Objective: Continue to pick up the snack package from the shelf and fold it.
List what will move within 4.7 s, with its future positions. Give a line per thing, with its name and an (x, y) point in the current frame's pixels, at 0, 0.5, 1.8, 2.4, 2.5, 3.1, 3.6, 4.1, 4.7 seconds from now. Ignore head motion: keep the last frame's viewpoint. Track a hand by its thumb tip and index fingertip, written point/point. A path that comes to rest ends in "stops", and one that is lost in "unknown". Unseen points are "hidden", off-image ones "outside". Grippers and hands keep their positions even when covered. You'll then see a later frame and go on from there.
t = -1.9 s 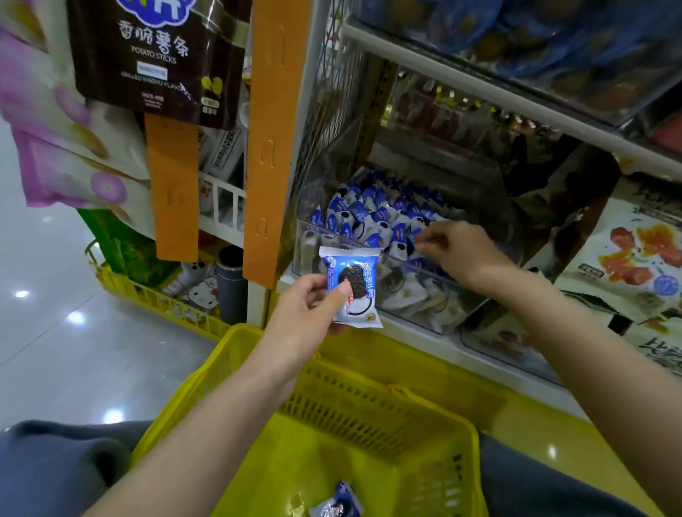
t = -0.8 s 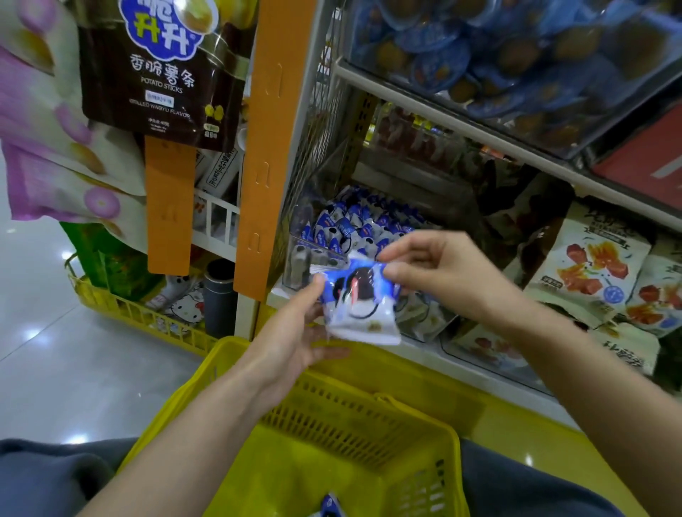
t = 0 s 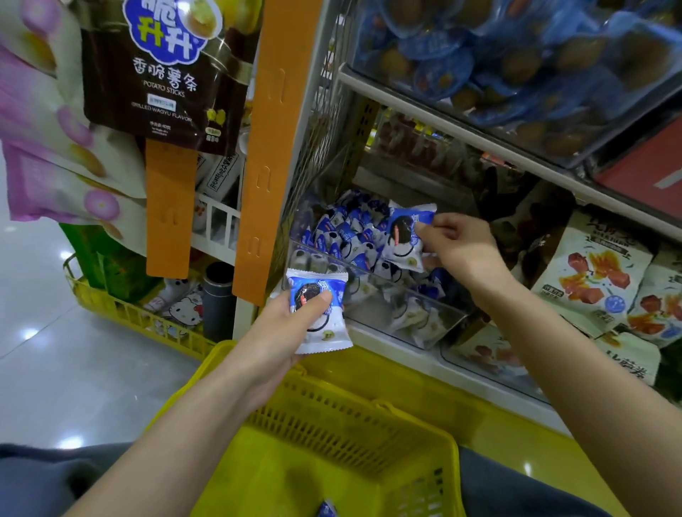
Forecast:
blue and white cookie packet: (319, 311) (321, 309) (358, 385) (356, 372) (358, 372) (377, 380) (356, 356) (369, 368) (358, 392)
left hand: (333, 293)/(342, 296) (334, 293)/(337, 292) (351, 337)/(351, 354) (333, 342)/(340, 352) (340, 345)/(345, 356) (335, 346)/(343, 351) (335, 347)/(348, 345) (354, 364)/(353, 342) (340, 363)/(340, 363)
right hand: (413, 223)/(415, 229) (362, 267)/(378, 280) (346, 347)/(347, 350) (342, 406)/(352, 365) (338, 388)/(346, 348) (372, 348)/(373, 352) (348, 383)/(348, 376) (363, 364)/(354, 363) (336, 389)/(348, 361)

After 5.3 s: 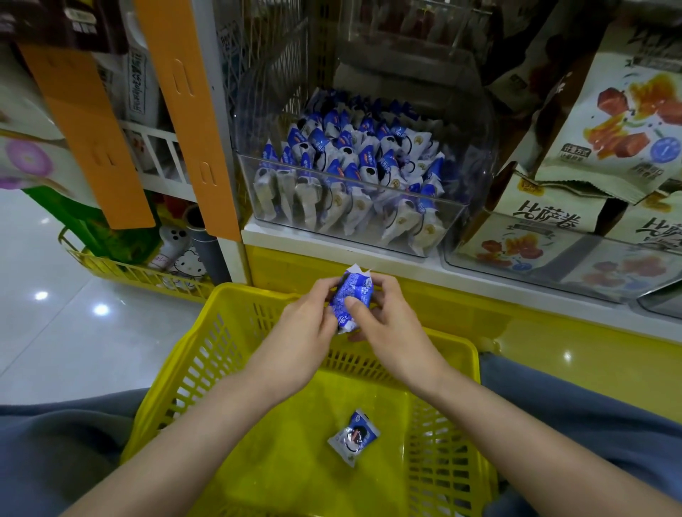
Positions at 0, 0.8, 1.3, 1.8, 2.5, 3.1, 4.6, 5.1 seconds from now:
blue and white cookie packet: (353, 298) (351, 316) (347, 284) (405, 158) (375, 180) (383, 209) stops
blue and white cookie packet: hidden hidden hidden hidden hidden hidden (339, 306) (337, 329)
left hand: (337, 301)/(349, 270) (345, 285)/(357, 293) (327, 248)/(336, 250) (372, 157)/(373, 159) (338, 186)/(348, 166) (328, 191)/(335, 155) (354, 302)/(350, 280) (337, 281)/(345, 300)
right hand: (343, 296)/(353, 273) (355, 272)/(361, 289) (346, 277)/(341, 263) (400, 126)/(414, 119) (361, 184)/(384, 180) (390, 176)/(414, 184) (354, 267)/(346, 286) (337, 292)/(346, 295)

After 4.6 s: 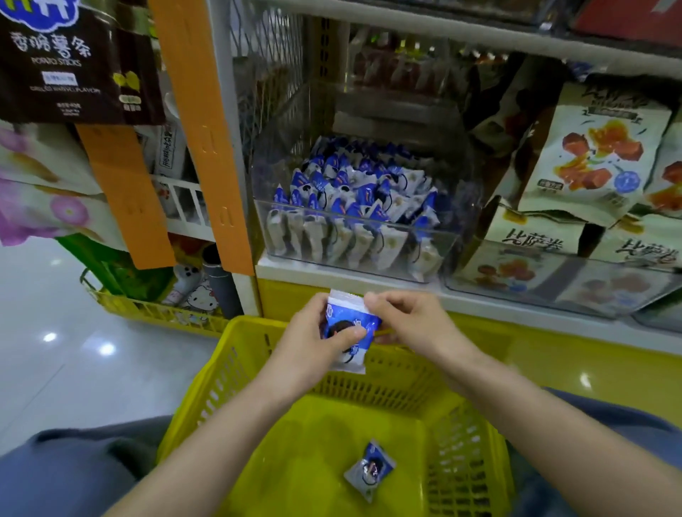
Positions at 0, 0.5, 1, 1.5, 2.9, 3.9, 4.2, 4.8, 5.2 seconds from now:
blue and white cookie packet: (348, 332) (347, 355) (365, 312) (363, 366) (368, 310) (362, 355) (355, 371) (357, 352) (335, 325)
left hand: (362, 327)/(357, 307) (346, 309)/(353, 326) (330, 309)/(339, 313) (361, 319)/(363, 329) (355, 302)/(373, 297) (350, 341)/(347, 331) (352, 346)/(340, 346) (345, 339)/(342, 328) (306, 293)/(334, 315)
right hand: (361, 294)/(354, 312) (346, 319)/(354, 321) (386, 315)/(392, 315) (360, 325)/(363, 327) (380, 310)/(360, 315) (348, 354)/(355, 347) (344, 372)/(353, 361) (355, 352)/(352, 343) (343, 344)/(334, 314)

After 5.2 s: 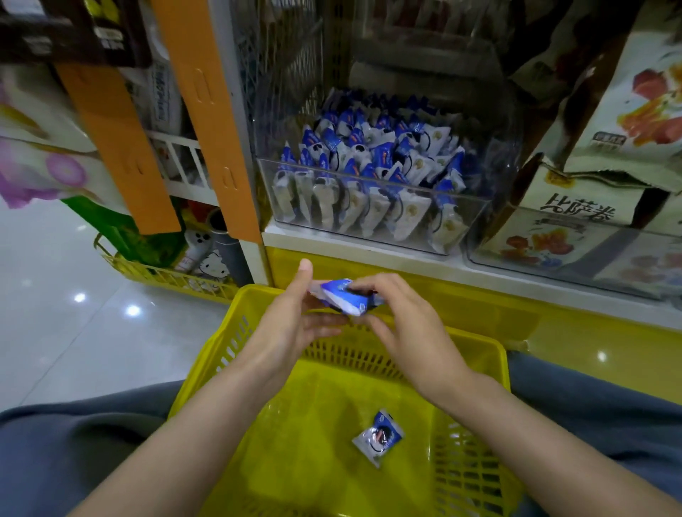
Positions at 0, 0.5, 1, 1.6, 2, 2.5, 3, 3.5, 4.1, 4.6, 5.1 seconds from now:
blue and white cookie packet: (345, 297) (330, 287) (360, 249) (433, 123) (417, 168) (405, 208) stops
blue and white cookie packet: hidden hidden hidden hidden hidden hidden hidden (325, 226) (344, 304) (348, 324) (339, 335)
left hand: (315, 263)/(345, 287) (320, 287)/(321, 257) (368, 226)/(370, 202) (445, 201)/(421, 207) (415, 193)/(404, 187) (340, 211)/(352, 180) (349, 196)/(357, 162) (336, 231)/(334, 203) (340, 310)/(334, 301) (322, 297)/(330, 306) (325, 295)/(325, 309)
right hand: (354, 318)/(345, 287) (341, 270)/(340, 253) (357, 248)/(348, 230) (432, 117)/(451, 101) (408, 187)/(431, 187) (426, 156)/(425, 161) (444, 152)/(451, 142) (339, 210)/(334, 199) (361, 290)/(357, 289) (366, 318)/(363, 334) (342, 344)/(344, 325)

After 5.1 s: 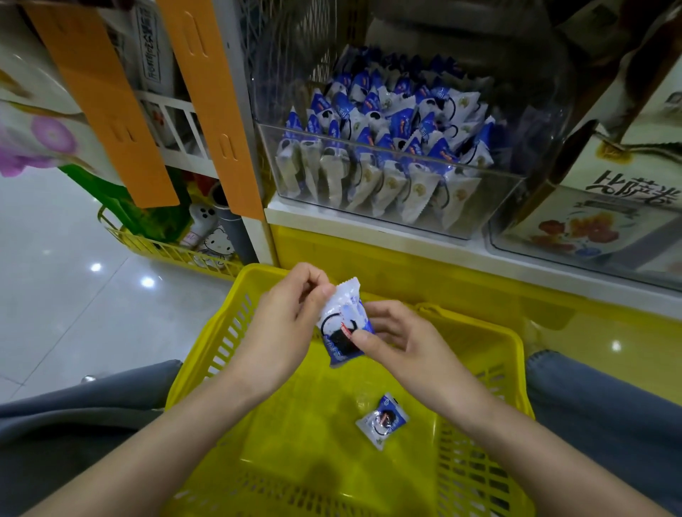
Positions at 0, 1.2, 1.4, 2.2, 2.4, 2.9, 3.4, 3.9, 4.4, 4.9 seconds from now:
blue and white cookie packet: (344, 323) (360, 302) (363, 311) (349, 341) (346, 337) (363, 319) (357, 313) (354, 332) (367, 279) (405, 231)
left hand: (330, 279)/(330, 295) (370, 319)/(360, 287) (368, 327)/(372, 299) (345, 312)/(331, 317) (338, 301)/(330, 321) (354, 320)/(358, 301) (360, 303)/(368, 299) (350, 295)/(365, 314) (359, 288)/(362, 274) (387, 239)/(388, 206)
right hand: (347, 334)/(350, 313) (365, 301)/(361, 287) (367, 306)/(359, 289) (339, 340)/(336, 314) (332, 338)/(334, 302) (357, 318)/(359, 290) (338, 337)/(358, 287) (361, 301)/(366, 312) (370, 289)/(371, 270) (396, 250)/(402, 227)

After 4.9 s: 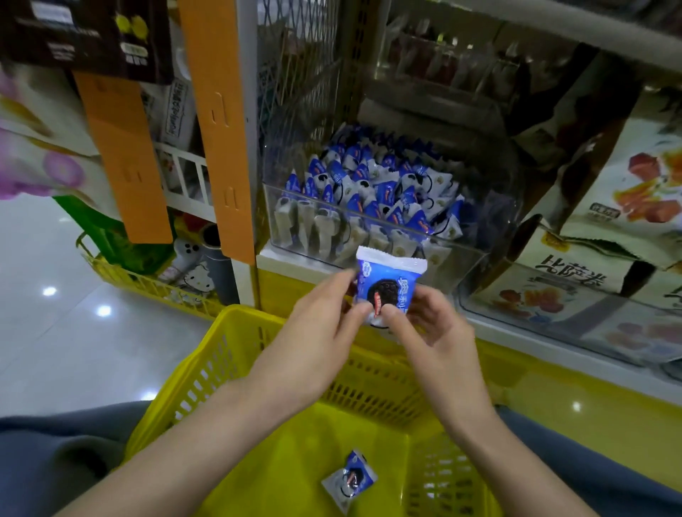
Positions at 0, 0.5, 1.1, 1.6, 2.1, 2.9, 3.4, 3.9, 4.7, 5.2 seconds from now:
blue and white cookie packet: (387, 290) (464, 149) (429, 220) hidden hidden hidden hidden hidden hidden hidden
blue and white cookie packet: hidden hidden hidden hidden (320, 168) (294, 363) (305, 390) (322, 405) (345, 371) (343, 370)
left hand: (371, 296)/(373, 266) (456, 242)/(439, 231) (407, 234)/(410, 214) (306, 212)/(322, 188) (314, 224)/(315, 201) (302, 346)/(317, 336) (305, 357)/(309, 364) (321, 367)/(314, 396) (339, 375)/(325, 347) (324, 339)/(326, 341)
right hand: (378, 307)/(385, 287) (465, 152)/(479, 133) (429, 227)/(437, 225) (349, 145)/(346, 140) (313, 144)/(319, 154) (313, 326)/(310, 331) (306, 368)/(293, 360) (317, 392)/(321, 379) (372, 363)/(371, 367) (353, 362)/(353, 367)

